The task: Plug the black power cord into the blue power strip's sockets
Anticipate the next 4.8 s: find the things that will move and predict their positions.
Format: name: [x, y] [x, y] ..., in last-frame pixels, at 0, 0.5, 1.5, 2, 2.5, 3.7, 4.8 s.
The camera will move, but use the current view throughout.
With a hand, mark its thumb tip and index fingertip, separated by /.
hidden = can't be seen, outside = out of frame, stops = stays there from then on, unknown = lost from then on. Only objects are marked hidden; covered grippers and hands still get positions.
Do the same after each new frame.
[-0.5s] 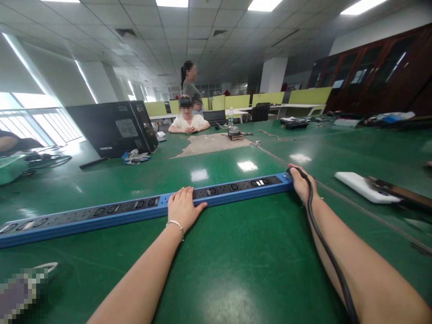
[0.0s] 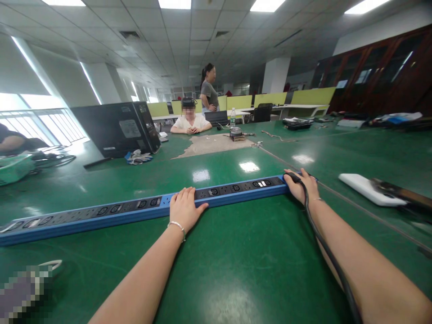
black power cord: [322, 241] [318, 244] [316, 237] [320, 241] [322, 243] [314, 248] [287, 249]
right hand: [285, 176]/[283, 172] [282, 172]/[275, 171] [275, 174]/[273, 172] [274, 174]/[271, 173] [275, 174]/[272, 171] [276, 177]/[274, 173] [246, 179]/[245, 177]

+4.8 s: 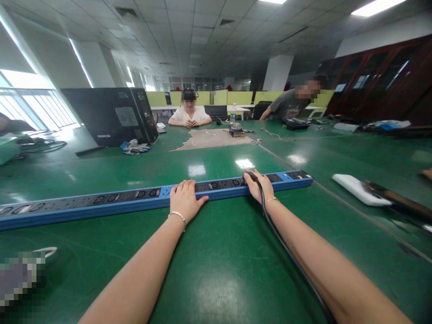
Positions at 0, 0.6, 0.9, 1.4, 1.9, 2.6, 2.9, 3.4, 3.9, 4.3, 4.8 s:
black power cord: [282, 241] [270, 242] [273, 242] [239, 244] [217, 248] [211, 245] [211, 246] [211, 245] [175, 251] [162, 257] [163, 262]
left hand: [206, 196]/[196, 182] [204, 197]/[196, 182] [205, 196]/[196, 182] [204, 197]/[196, 183] [198, 189]/[196, 184] [203, 192]/[208, 182] [203, 187]/[208, 184] [203, 187]/[208, 183] [167, 179]/[166, 173] [162, 187]/[163, 180] [165, 190]/[167, 184]
right hand: [246, 174]/[245, 172] [245, 180]/[246, 174] [250, 175]/[248, 172] [206, 177]/[204, 178] [199, 182]/[203, 179] [214, 199]/[206, 182] [215, 197]/[205, 183] [210, 197]/[206, 179] [209, 198]/[205, 182] stops

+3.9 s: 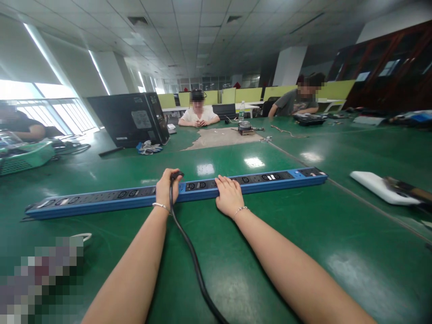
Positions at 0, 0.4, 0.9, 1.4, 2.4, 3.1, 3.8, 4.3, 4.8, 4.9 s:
black power cord: [189, 242] [178, 247] [179, 252] [181, 256] [137, 259] [141, 260] [152, 253] [171, 249] stops
left hand: [180, 176]/[179, 171] [176, 184]/[177, 178] [179, 187]/[181, 181] [181, 189]/[183, 186] [140, 190]/[138, 184] [145, 193]/[145, 189] [157, 184]/[155, 177] [179, 187]/[181, 181] [181, 190]/[184, 185] [181, 189]/[184, 185]

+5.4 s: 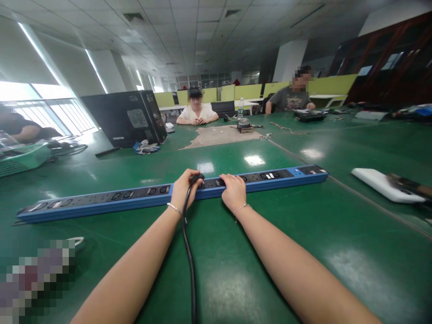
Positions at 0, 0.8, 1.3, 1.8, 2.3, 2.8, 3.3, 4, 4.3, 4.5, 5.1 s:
black power cord: [187, 244] [210, 246] [210, 244] [212, 245] [264, 240] [278, 244] [274, 244] [322, 243] stops
left hand: [201, 181]/[199, 174] [209, 185]/[213, 181] [205, 188]/[202, 177] [206, 191]/[203, 180] [212, 195]/[203, 179] stops
right hand: [227, 188]/[219, 177] [217, 191]/[211, 173] [207, 186]/[205, 178] [206, 182]/[205, 176] [248, 167]/[248, 162] [254, 171]/[253, 166] [253, 177]/[250, 171] [291, 164]/[295, 161] [288, 166]/[287, 164] stops

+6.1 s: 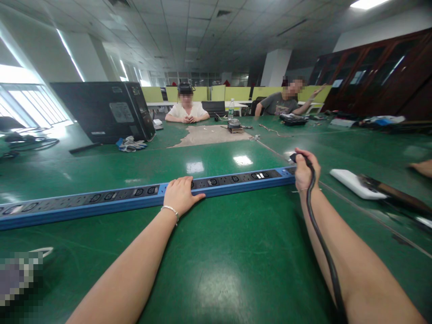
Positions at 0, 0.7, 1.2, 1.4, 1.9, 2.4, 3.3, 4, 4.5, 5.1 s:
black power cord: [317, 230] [318, 233] [320, 233] [321, 234] [318, 235] [316, 235] [294, 233] [274, 239] [273, 236] [255, 236]
right hand: [296, 158]/[293, 153] [286, 166]/[284, 161] [286, 166]/[285, 161] [290, 165]/[289, 161] [283, 167]/[280, 163] [283, 169]/[281, 164] [255, 164]/[250, 163] [244, 172]/[240, 169] [247, 169]/[245, 168] [219, 171]/[217, 169]

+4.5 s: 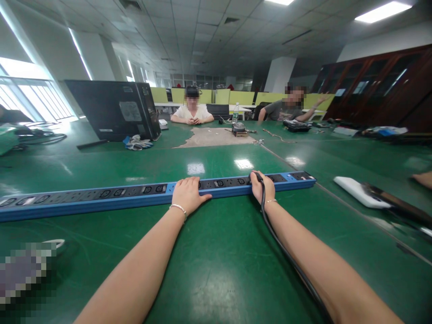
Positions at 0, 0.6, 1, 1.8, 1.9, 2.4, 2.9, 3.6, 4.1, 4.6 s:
black power cord: [278, 240] [260, 239] [234, 241] [217, 244] [217, 244] [218, 241] [170, 251] [172, 260] [166, 251] [122, 267]
left hand: [210, 195]/[200, 179] [210, 196]/[200, 179] [207, 193]/[201, 179] [207, 190]/[212, 177] [207, 189]/[212, 177] [210, 179]/[211, 172] [167, 181]/[166, 174] [176, 189]/[174, 183] [150, 176]/[143, 168] [130, 190]/[128, 182]
right hand: [253, 173]/[251, 172] [226, 173]/[224, 171] [204, 174]/[205, 179] [212, 192]/[211, 177] [217, 196]/[211, 179] [218, 196]/[214, 176] [216, 195]/[211, 180] stops

